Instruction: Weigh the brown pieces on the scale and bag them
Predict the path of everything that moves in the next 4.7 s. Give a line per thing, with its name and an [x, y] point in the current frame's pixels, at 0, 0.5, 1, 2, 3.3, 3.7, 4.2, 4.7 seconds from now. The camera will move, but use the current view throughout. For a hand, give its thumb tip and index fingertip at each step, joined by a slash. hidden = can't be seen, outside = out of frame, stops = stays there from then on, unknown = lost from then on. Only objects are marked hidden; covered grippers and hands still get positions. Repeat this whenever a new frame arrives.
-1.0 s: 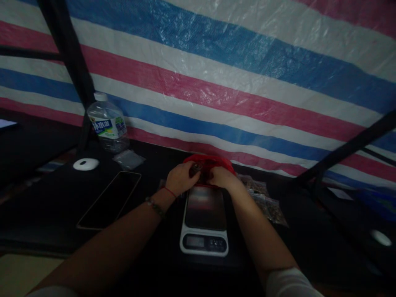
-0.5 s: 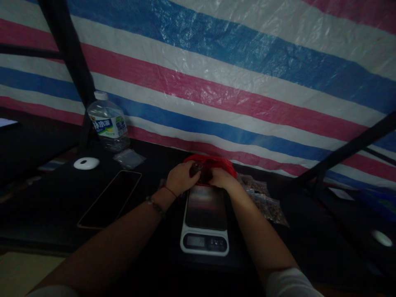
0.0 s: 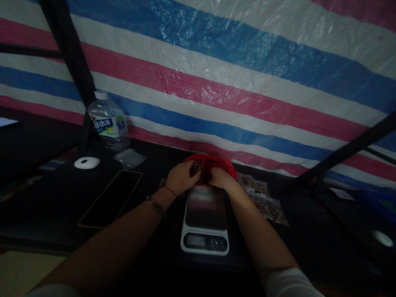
right hand: [209, 182]/[207, 178] [211, 181]/[208, 178] [208, 169]/[205, 167] [211, 171]/[204, 169] [204, 173]/[202, 174] [202, 170]/[201, 171] [202, 172]/[200, 172] [204, 169]/[202, 170]

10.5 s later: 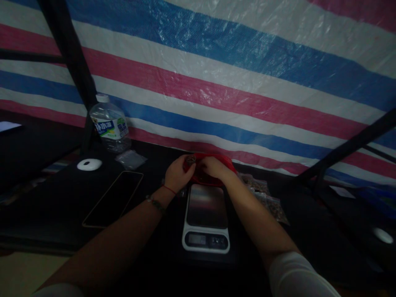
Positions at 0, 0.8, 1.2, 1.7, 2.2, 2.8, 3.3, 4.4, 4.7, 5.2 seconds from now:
small clear cup of brown pieces: [190, 161] [190, 162] [190, 162] [190, 162] [191, 163] [194, 165] [199, 171] [213, 198] stops
small clear plastic bag: [163, 181] [163, 181] [163, 181] [163, 181] [163, 181] [163, 181] [163, 181] [163, 181] [163, 181] [179, 187]
left hand: [194, 165]/[192, 157] [194, 166]/[192, 158] [195, 165]/[192, 158] [195, 166]/[192, 158] [195, 166]/[193, 159] [197, 170]/[195, 161] [202, 176]/[202, 167] [211, 208]/[217, 193] [201, 174]/[202, 171] [183, 202]/[188, 183]
right hand: [203, 168]/[198, 171] [195, 172]/[191, 169] [195, 172]/[192, 170] [195, 171]/[193, 169] [195, 172]/[192, 169] [206, 162]/[203, 161] [202, 166]/[197, 166] [226, 181]/[221, 179] [220, 187]/[218, 188] [223, 181]/[220, 182]

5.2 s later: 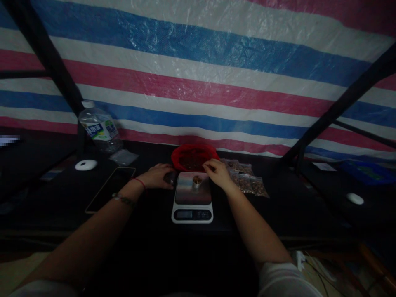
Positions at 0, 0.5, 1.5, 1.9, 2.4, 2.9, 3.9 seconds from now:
small clear plastic bag: [168, 177] [154, 147] [174, 159] stops
left hand: [172, 189]/[176, 172] [149, 142]/[158, 140] [179, 161]/[178, 157] stops
right hand: [205, 166]/[202, 167] [206, 166]/[203, 166] [209, 168]/[200, 166] [202, 162]/[196, 160] [187, 166]/[182, 167] [188, 166]/[187, 168] [200, 177]/[197, 178]

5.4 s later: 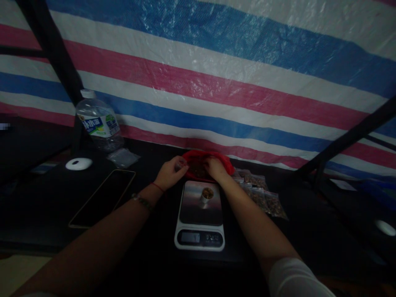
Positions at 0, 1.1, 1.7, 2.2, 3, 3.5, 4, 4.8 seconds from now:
right hand: [205, 165]/[203, 164] [209, 187]/[203, 189] [207, 191]/[206, 197] [212, 181]/[207, 185] [200, 177]/[196, 173] [201, 176]/[198, 178] [208, 174]/[206, 175] [230, 190]/[223, 193]

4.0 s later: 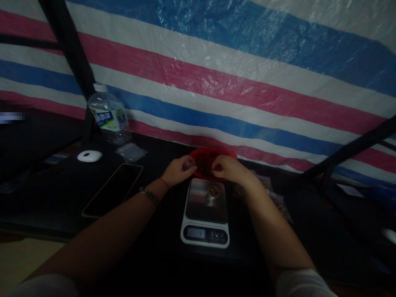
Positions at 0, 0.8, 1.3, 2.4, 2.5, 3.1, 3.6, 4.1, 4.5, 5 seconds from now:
right hand: [214, 173]/[212, 173] [236, 189]/[229, 192] [234, 196]/[232, 199] [220, 168]/[214, 168] [216, 167]/[212, 168] [212, 170]/[211, 170] [215, 172]/[214, 174] [214, 171]/[210, 171] [214, 172]/[210, 171] [218, 186]/[213, 188]

